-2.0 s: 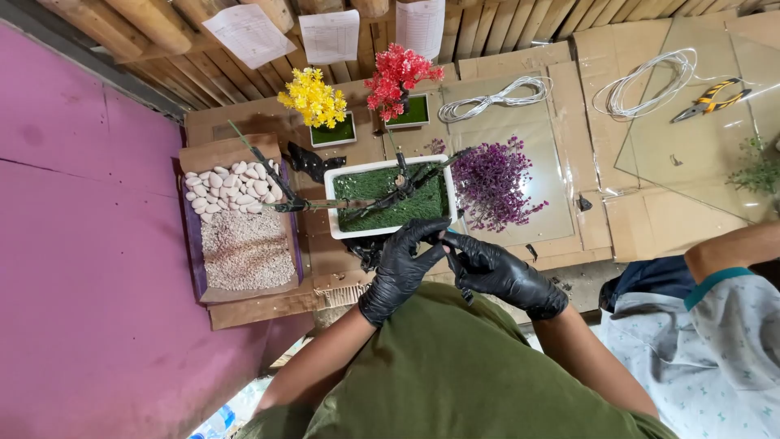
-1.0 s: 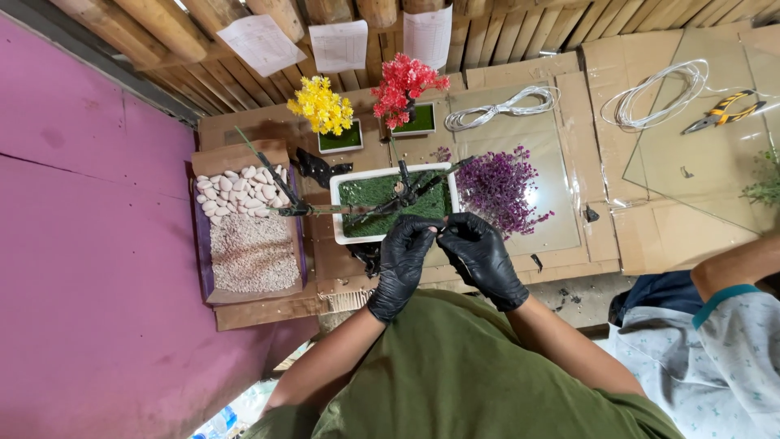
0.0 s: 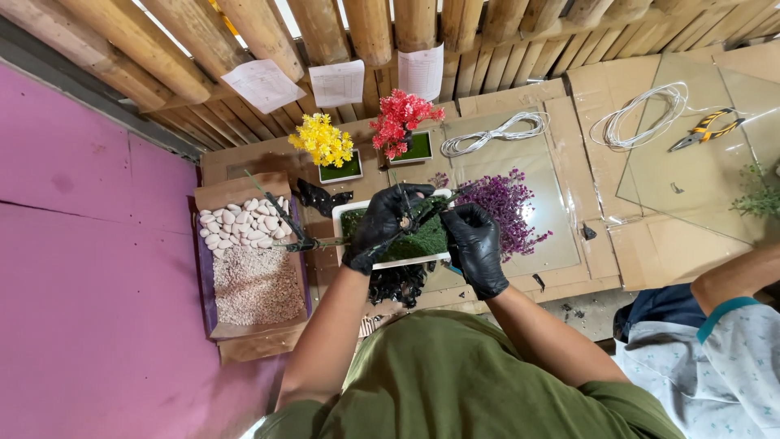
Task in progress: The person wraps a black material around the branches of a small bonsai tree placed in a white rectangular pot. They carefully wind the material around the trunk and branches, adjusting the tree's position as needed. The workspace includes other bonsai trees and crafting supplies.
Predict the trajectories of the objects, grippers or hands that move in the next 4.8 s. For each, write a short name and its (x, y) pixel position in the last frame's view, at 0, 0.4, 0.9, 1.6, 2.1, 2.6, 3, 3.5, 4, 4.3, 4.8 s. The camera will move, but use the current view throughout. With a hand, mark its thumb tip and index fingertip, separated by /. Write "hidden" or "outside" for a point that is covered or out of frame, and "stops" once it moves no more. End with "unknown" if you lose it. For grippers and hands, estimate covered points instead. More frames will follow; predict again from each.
black plastic strip: (429, 212) (441, 204) (445, 211) (449, 213) (450, 205) (443, 191) (443, 185) (434, 184) (446, 203) (452, 203) (452, 214)
left hand: (418, 189)/(427, 183) (442, 193)/(443, 187) (448, 200)/(447, 200) (442, 201)/(443, 203) (442, 198)/(443, 199) (442, 199)/(442, 201) (447, 207)/(446, 208) (445, 211)/(447, 210) (445, 214)/(450, 210) (446, 216)/(451, 212) (443, 221)/(451, 214)
right hand: (443, 203)/(450, 210) (440, 207)/(446, 212) (438, 222)/(449, 215) (451, 222)/(454, 217) (449, 204)/(451, 202) (441, 180)/(441, 172) (445, 170)/(453, 191) (451, 176)/(435, 179) (449, 210)/(447, 200) (465, 208)/(463, 204) (452, 223)/(451, 220)

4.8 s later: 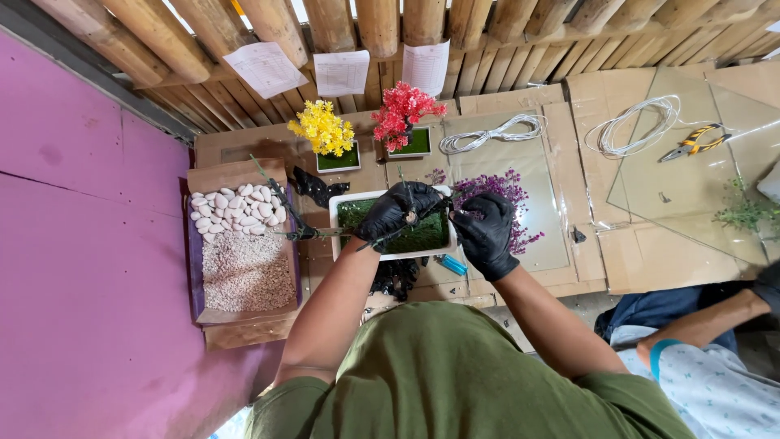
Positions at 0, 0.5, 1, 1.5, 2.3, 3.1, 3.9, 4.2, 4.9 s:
black plastic strip: (450, 207) (445, 205) (450, 209) (451, 201) (440, 182) (441, 172) (434, 173) (432, 176) (449, 196)
left hand: (440, 214)/(448, 208) (436, 211)/(446, 205) (436, 197)/(441, 184) (440, 187)/(444, 188) (438, 186)/(439, 187) (446, 176)/(444, 175) (440, 161)/(438, 158) (434, 162)/(436, 159) (464, 236)/(461, 232)
right hand: (449, 216)/(448, 213) (441, 212)/(441, 209) (452, 225)/(448, 225) (454, 211)/(452, 211) (437, 173)/(439, 165) (451, 169)/(453, 177) (427, 187)/(427, 184) (430, 189)/(429, 186) (470, 213)/(461, 206)

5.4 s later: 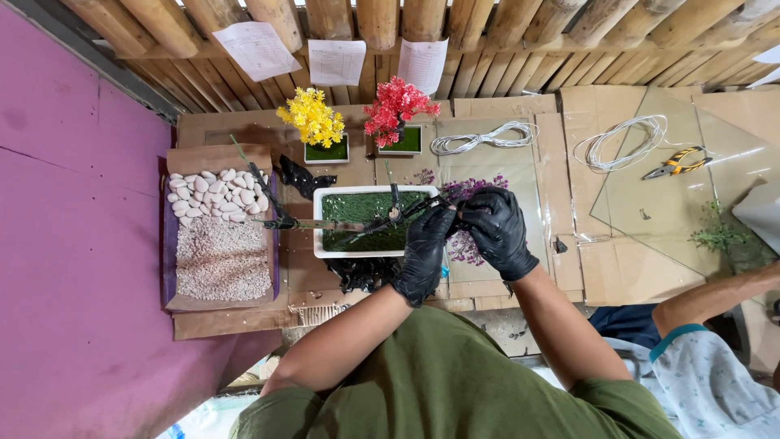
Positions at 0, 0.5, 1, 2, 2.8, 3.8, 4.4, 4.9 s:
black plastic strip: (456, 211) (458, 213) (439, 200) (435, 178) (437, 189) (442, 197) stops
left hand: (461, 201)/(458, 199) (458, 200)/(455, 203) (457, 204)/(454, 202) (432, 196)/(437, 195) (433, 193)/(435, 192) (444, 205)/(442, 197) (448, 205)/(447, 202) (446, 211)/(444, 207)
right hand: (463, 223)/(458, 217) (488, 203)/(479, 201) (441, 204)/(443, 196) (432, 162)/(430, 152) (431, 172)/(432, 168) (444, 215)/(441, 208) (451, 201)/(449, 192) (440, 204)/(442, 197)

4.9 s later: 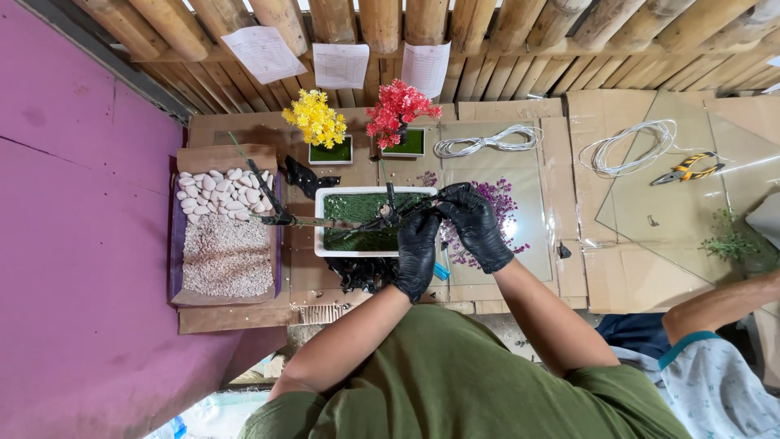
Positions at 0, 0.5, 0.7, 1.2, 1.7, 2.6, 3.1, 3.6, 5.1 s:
black plastic strip: (435, 201) (441, 186) (437, 183) (437, 184) (440, 188) (437, 199) (435, 198) (437, 189) (437, 183)
left hand: (443, 211)/(441, 208) (429, 193)/(439, 191) (428, 193)/(439, 189) (431, 195)/(438, 188) (430, 194)/(438, 188) (451, 194)/(449, 197) (434, 227)/(436, 208) (356, 222)/(355, 212) (442, 191)/(441, 183)
right hand: (435, 204)/(438, 197) (431, 180)/(432, 174) (428, 174)/(429, 166) (429, 171)/(429, 171) (445, 188)/(447, 186) (437, 203)/(444, 189) (438, 198)/(440, 193) (444, 194)/(447, 186) (435, 180)/(440, 179)

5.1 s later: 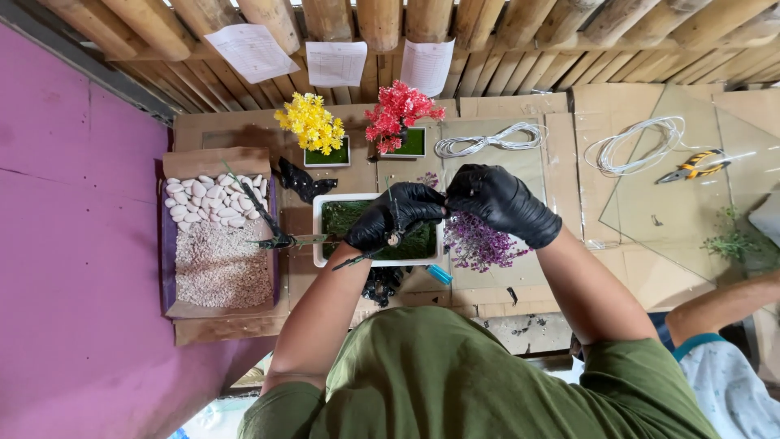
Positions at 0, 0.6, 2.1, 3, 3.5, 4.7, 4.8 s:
black plastic strip: (445, 202) (451, 207) (460, 205) stops
blue lighter: (439, 273) (439, 273) (463, 253) (466, 224) (455, 222) (465, 233) (463, 234)
left hand: (450, 209)/(448, 200) (453, 202)/(451, 203) (466, 207)/(463, 202) (469, 206)/(464, 198) (467, 211)/(465, 201) (457, 206)/(462, 209) (452, 208)/(458, 209)
right hand: (443, 201)/(449, 200) (457, 214)/(457, 214) (460, 256)/(463, 247) (449, 223)/(455, 222) (441, 230)/(448, 226) (467, 215)/(464, 220) (462, 215)/(460, 222)

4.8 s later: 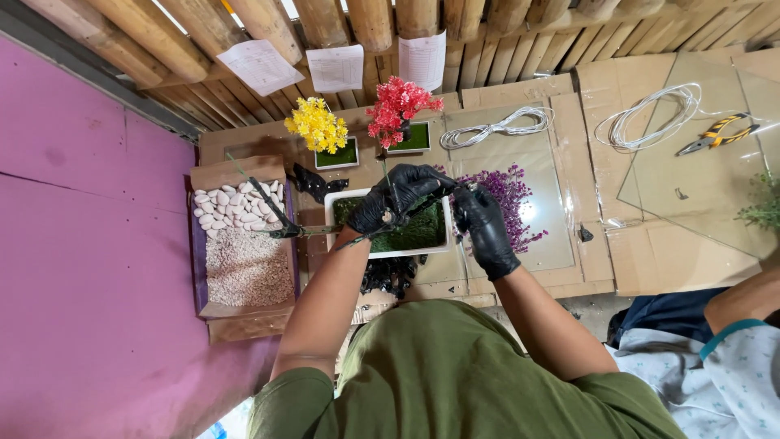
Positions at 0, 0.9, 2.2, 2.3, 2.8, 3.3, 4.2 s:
black plastic strip: (452, 184) (423, 194) stops
blue lighter: (461, 210) (450, 212) (431, 180) (429, 181) (450, 177) (448, 188) (411, 198)
left hand: (446, 183)/(452, 184) (366, 253)/(376, 240) (365, 246)/(370, 235) (365, 246)/(370, 235) (364, 244)/(372, 234) (369, 244)/(373, 236) (370, 249)/(375, 243)
right hand: (458, 191)/(458, 199) (443, 212)/(444, 215) (414, 189)/(422, 177) (415, 190)/(421, 178) (429, 199)/(422, 176) (439, 205)/(429, 191) (403, 199)/(407, 195)

